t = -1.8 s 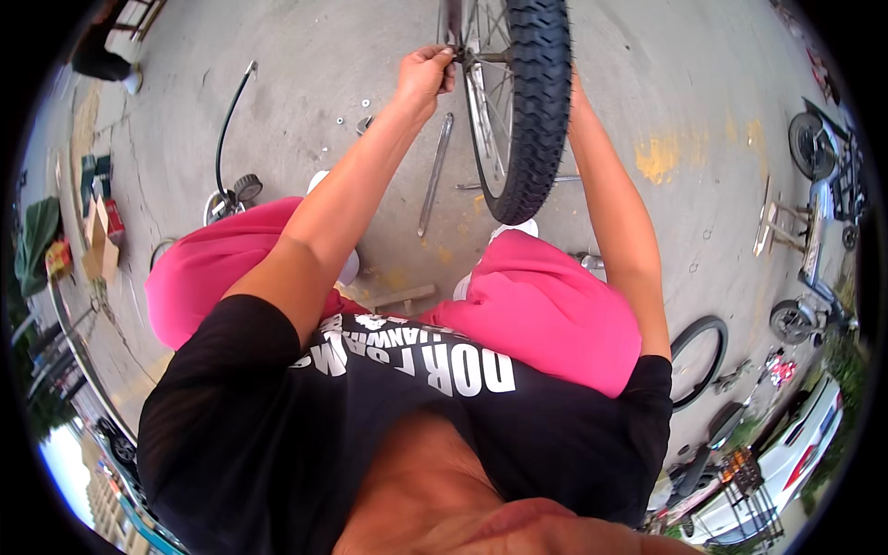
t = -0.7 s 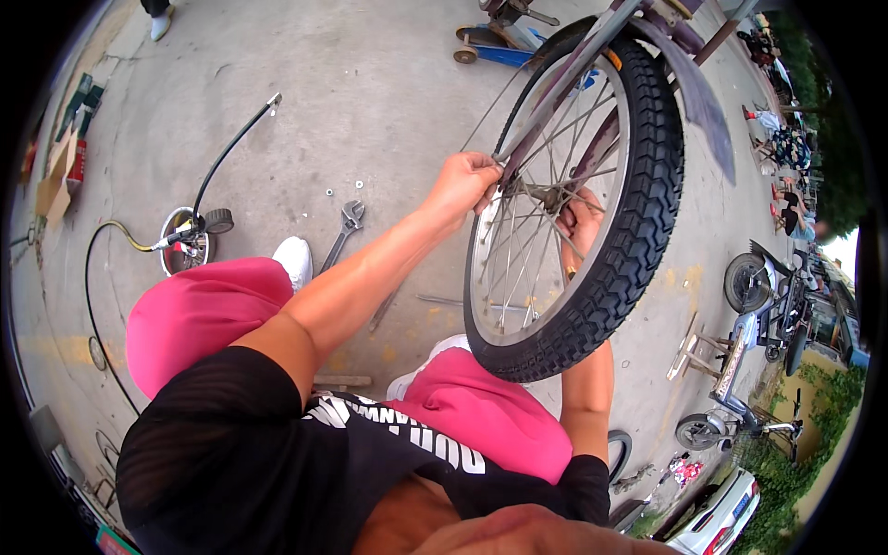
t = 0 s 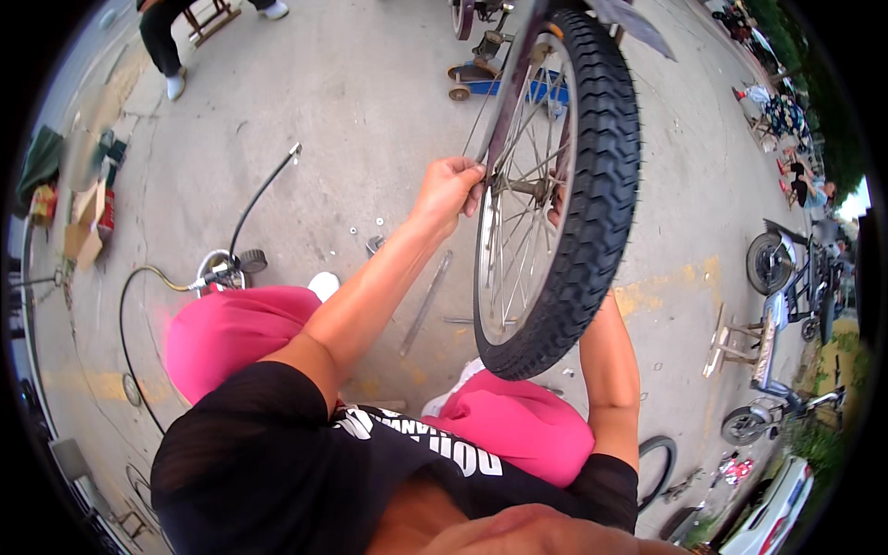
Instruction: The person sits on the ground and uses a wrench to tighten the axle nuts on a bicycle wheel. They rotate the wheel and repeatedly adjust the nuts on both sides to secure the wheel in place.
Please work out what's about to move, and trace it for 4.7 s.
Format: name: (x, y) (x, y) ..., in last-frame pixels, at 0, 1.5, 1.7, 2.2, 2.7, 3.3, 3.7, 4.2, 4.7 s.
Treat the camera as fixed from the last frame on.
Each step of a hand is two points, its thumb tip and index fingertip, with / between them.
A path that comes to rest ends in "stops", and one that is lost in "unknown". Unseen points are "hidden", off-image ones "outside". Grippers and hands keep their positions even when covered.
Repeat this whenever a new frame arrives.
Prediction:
bicycle front wheel with black tire: (552, 191) (462, 231) (466, 221) (465, 215) (453, 271) (455, 275) (447, 259) (448, 235) (449, 231)
gray metal fork brace rod: (513, 86) (426, 174) (425, 167) (427, 161) (427, 170) (413, 159) (431, 126) (457, 71) (464, 84)
left hand: (483, 167)/(486, 176) (420, 204)/(423, 211) (415, 203)/(422, 209) (424, 202)/(423, 188) (423, 204)/(417, 205) (413, 196)/(410, 204) (422, 186)/(423, 201) (431, 173)/(436, 201) (447, 175)/(447, 208)
right hand: (572, 182)/(558, 166) (502, 244)/(500, 237) (520, 252)/(522, 246) (510, 258)/(519, 237) (443, 288)/(501, 257) (436, 283)/(489, 254) (435, 293)/(488, 261) (456, 263)/(508, 237) (482, 257)/(515, 251)

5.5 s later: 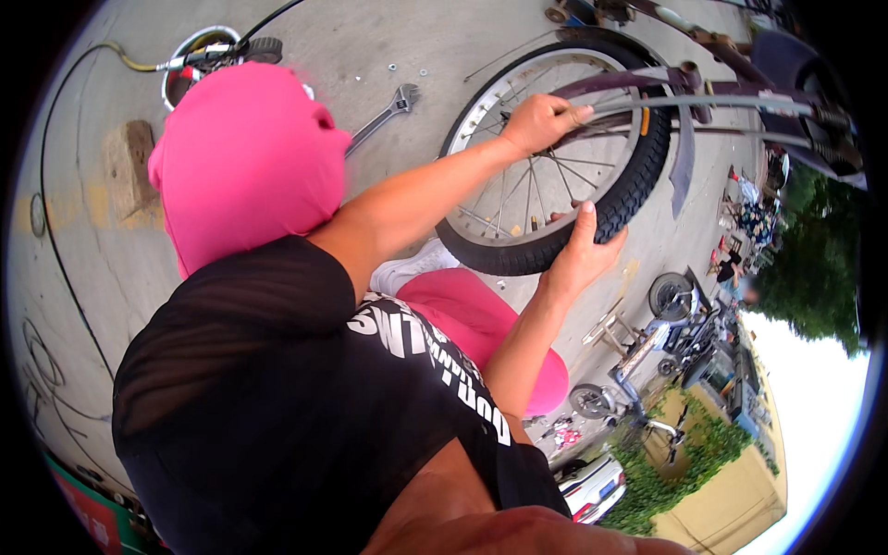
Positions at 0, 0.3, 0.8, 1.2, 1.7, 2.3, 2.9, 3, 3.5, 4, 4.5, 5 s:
bicycle front wheel with black tire: (552, 153) (557, 158) (559, 161) (521, 142) (494, 112) (502, 128) (513, 134) (508, 132) (540, 142) (547, 147) (549, 150) (533, 136)
gray metal fork brace rod: (673, 101) (621, 92) (586, 101) (610, 97) hidden hidden (605, 84) (596, 75) (599, 102) (588, 103) stops
gray metal fork brace rod: (721, 132) hidden hidden hidden (592, 77) (592, 112) (590, 108) (589, 107) hidden hidden hidden hidden
left hand: (588, 114)/(570, 126) (562, 80)/(558, 112) (489, 57)/(485, 65) (542, 91)/(534, 91) (510, 65)/(514, 68) (523, 77)/(526, 83) (527, 89)/(534, 86) (520, 85)/(523, 81) (529, 113)/(531, 89) (444, 66)/(443, 65) (474, 82)/(469, 83) (504, 73)/(500, 78)
right hand: (592, 201)/(605, 205) (581, 188)/(597, 193) (600, 203)/(589, 184) (572, 158)/(559, 147) (574, 108)/(565, 100) (573, 130)/(560, 131) (568, 127)/(558, 125) (569, 129)/(567, 130) (564, 148)/(572, 135) (562, 142)/(572, 151) (560, 145)/(572, 147) (562, 132)/(573, 130)

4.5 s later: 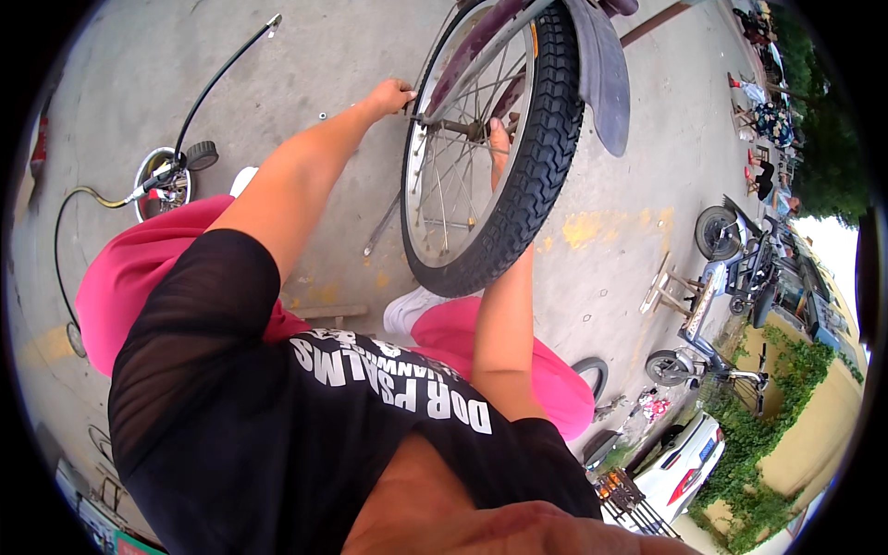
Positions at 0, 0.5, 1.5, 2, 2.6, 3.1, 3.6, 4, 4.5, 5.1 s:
bicycle front wheel with black tire: (490, 136) (471, 127) (471, 132) (487, 133) (492, 137) (485, 132) (490, 137) (487, 135) (471, 137) (467, 140)
small silver axle nut: (322, 115) hidden hidden (319, 104) (352, 97) (342, 95) (356, 99) (370, 104) (392, 111) (396, 113)
small silver washer: hidden hidden hidden (352, 108) (352, 108) (352, 108) (353, 102) (368, 103) (394, 105) (400, 103)
left hand: (415, 94)/(412, 96) (420, 75)/(421, 81) (423, 81)/(423, 88) (323, 112)/(321, 104) (352, 111)/(353, 103) (346, 106)/(347, 100) (348, 111)/(349, 107) (347, 109)/(352, 106) (391, 105)/(396, 102) (399, 103)/(398, 100)
right hand: (498, 125)/(516, 120) (500, 109)/(514, 100) (501, 112)/(518, 95) (489, 120)/(503, 117) (489, 122)/(510, 118) (494, 115)/(505, 111) (492, 121)/(505, 119) (488, 122)/(498, 117) (493, 115)/(513, 98) (487, 112)/(521, 93)

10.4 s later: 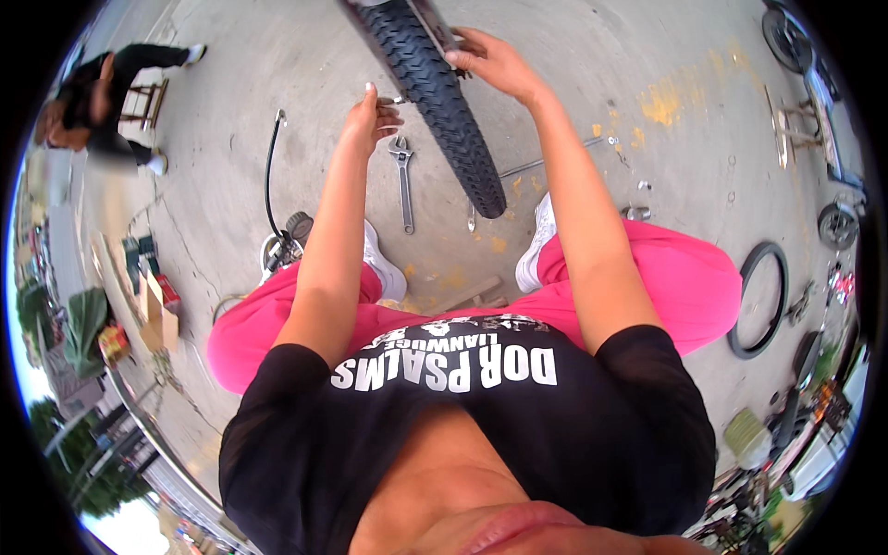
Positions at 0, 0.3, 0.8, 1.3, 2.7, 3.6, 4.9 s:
bicycle front wheel with black tire: (437, 97) (420, 99) (391, 106) (381, 109) (391, 101) (402, 107) (424, 108)
gray metal fork brace rod: (438, 22) outside stops
small silver axle nut: (612, 140) (612, 140) (612, 140) (612, 140) (612, 140) (580, 103) (473, 63)
left hand: (383, 90)/(392, 99) (394, 98)/(401, 98) (377, 109)/(386, 121) (381, 110)/(390, 117) (376, 105)/(386, 116) (378, 107)/(386, 117) (403, 99)/(409, 100)
right hand: (454, 50)/(458, 29) (502, 36)/(501, 45) (451, 67)/(445, 79) (455, 49)/(446, 54) (612, 148)/(622, 148) (573, 101)/(576, 98) (472, 52)/(475, 75)

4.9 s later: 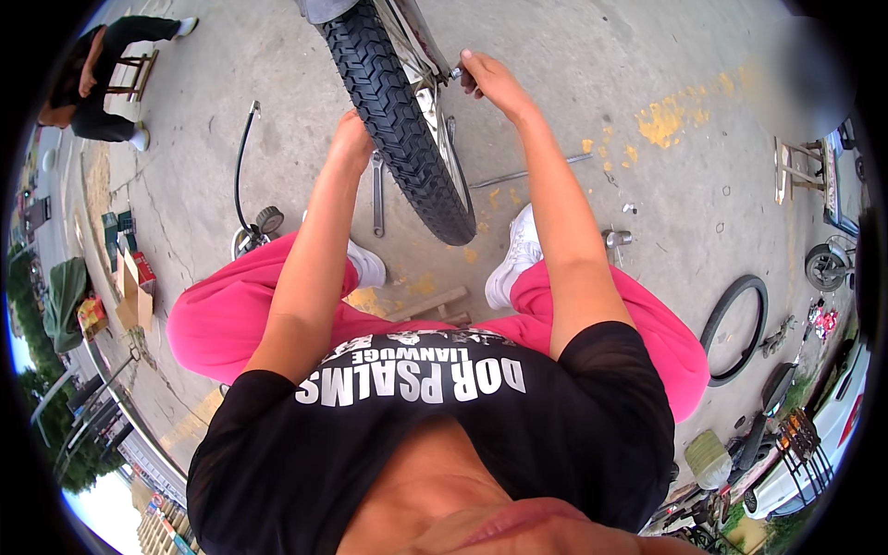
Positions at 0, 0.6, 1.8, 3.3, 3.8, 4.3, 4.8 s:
bicycle front wheel with black tire: (402, 111) (400, 115) (441, 95) (455, 76) (443, 92) (423, 99) (404, 103)
right hand: (460, 54)/(462, 79) (459, 68)/(458, 78) (463, 69)/(455, 72) (486, 73)/(473, 71) (462, 64)/(462, 73) (457, 56)/(452, 68) (454, 60)/(445, 72)

